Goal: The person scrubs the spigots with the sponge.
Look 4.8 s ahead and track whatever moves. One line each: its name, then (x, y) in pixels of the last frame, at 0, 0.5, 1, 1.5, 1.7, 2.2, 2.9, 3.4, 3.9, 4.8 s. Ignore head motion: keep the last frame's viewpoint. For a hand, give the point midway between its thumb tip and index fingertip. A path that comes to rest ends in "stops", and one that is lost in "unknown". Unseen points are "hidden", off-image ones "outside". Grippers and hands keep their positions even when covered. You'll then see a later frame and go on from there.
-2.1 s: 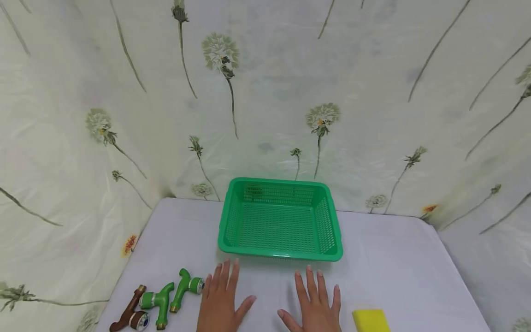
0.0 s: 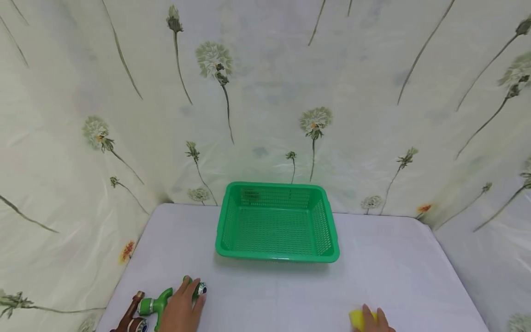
green spigot: (191, 289) (216, 302) (249, 292) (257, 299) (251, 292) (258, 295) (256, 299) (259, 300) (255, 299) (255, 290)
yellow sponge: (343, 317) (315, 313) (262, 298) (277, 289) (265, 297) (281, 286) (273, 293) (284, 289) (279, 297) (292, 301)
left hand: (214, 286) (235, 283) (260, 278) (262, 276) (262, 276) (264, 276) (267, 280) (268, 284) (265, 285) (262, 281)

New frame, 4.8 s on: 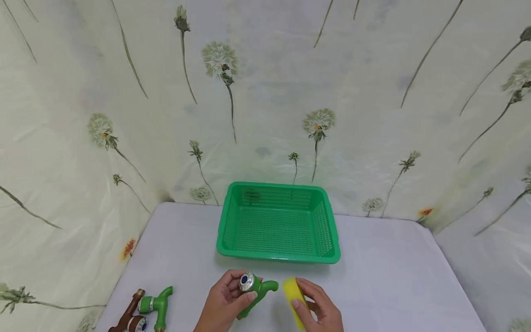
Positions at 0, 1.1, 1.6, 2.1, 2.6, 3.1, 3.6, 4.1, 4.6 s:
green spigot: (257, 290) (253, 273) (258, 278) (251, 271) (257, 276) (255, 274) (254, 275) (250, 269) (255, 272)
yellow sponge: (294, 301) (260, 299) (280, 292) (280, 291) (280, 291) (282, 288) (287, 296) (275, 305) (279, 303)
left hand: (264, 280) (258, 268) (259, 269) (252, 262) (258, 269) (257, 269) (256, 272) (254, 266) (259, 273)
right hand: (299, 284) (266, 304) (291, 274) unknown

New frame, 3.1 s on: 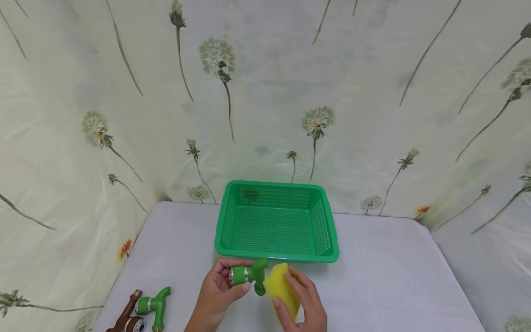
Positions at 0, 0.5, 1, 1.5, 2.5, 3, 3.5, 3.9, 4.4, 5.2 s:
green spigot: (254, 274) (252, 275) (249, 269) (253, 272) (244, 290) (255, 298) (260, 305) (260, 306) (262, 303) (257, 304)
yellow sponge: (281, 289) (286, 296) (274, 305) (278, 303) (287, 299) (284, 300) (287, 305) (279, 303) (285, 303) (278, 305)
left hand: (256, 269) (255, 272) (252, 266) (258, 274) (259, 279) (262, 284) (264, 290) (268, 291) (270, 292) (276, 298)
right hand: (285, 283) (289, 283) (281, 293) unknown

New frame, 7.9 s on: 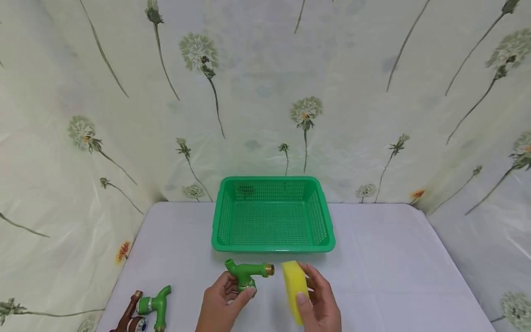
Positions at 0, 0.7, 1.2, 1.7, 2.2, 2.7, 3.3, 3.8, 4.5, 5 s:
green spigot: (246, 273) (250, 275) (247, 276) (246, 277) (250, 282) (253, 285) (253, 289) (259, 294) (262, 296) (257, 292)
yellow sponge: (287, 298) (288, 287) (292, 286) (295, 283) (294, 281) (296, 285) (292, 290) (300, 292) (301, 296) (296, 303)
left hand: (262, 278) (264, 279) (260, 279) (259, 279) (261, 283) (265, 286) (268, 289) (269, 293) (271, 295) (269, 289)

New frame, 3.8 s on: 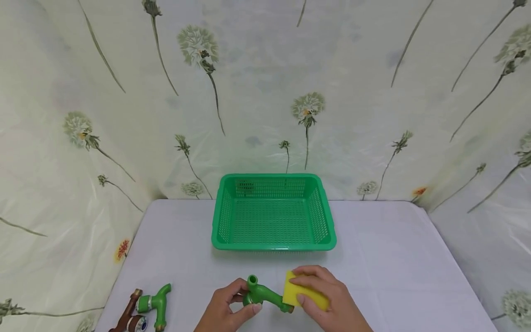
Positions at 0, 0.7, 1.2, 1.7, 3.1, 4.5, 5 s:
green spigot: (260, 293) (263, 296) (258, 292) (246, 277) (247, 269) (250, 276) (246, 273)
yellow sponge: (302, 292) (302, 295) (298, 303) (292, 313) (286, 290) (305, 282) (281, 302)
left hand: (270, 292) (272, 295) (271, 288) (259, 279) stops

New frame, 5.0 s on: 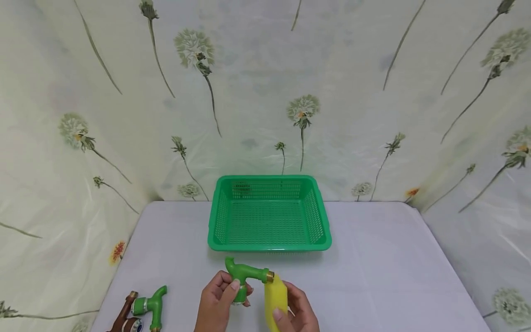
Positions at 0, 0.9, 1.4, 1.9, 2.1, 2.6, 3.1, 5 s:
green spigot: (241, 273) (242, 271) (242, 270) (245, 277) (246, 276) (256, 280) (260, 280) (298, 227)
yellow sponge: (276, 302) (285, 287) (272, 293) (270, 279) (281, 278) (283, 280) (301, 290) hidden
left hand: (251, 277) (252, 275) (252, 274) (258, 279) (257, 278) (266, 279) (268, 279) (305, 223)
right hand: (288, 285) (293, 276) (281, 289) (278, 278) (289, 278) (292, 278) (307, 285) unknown

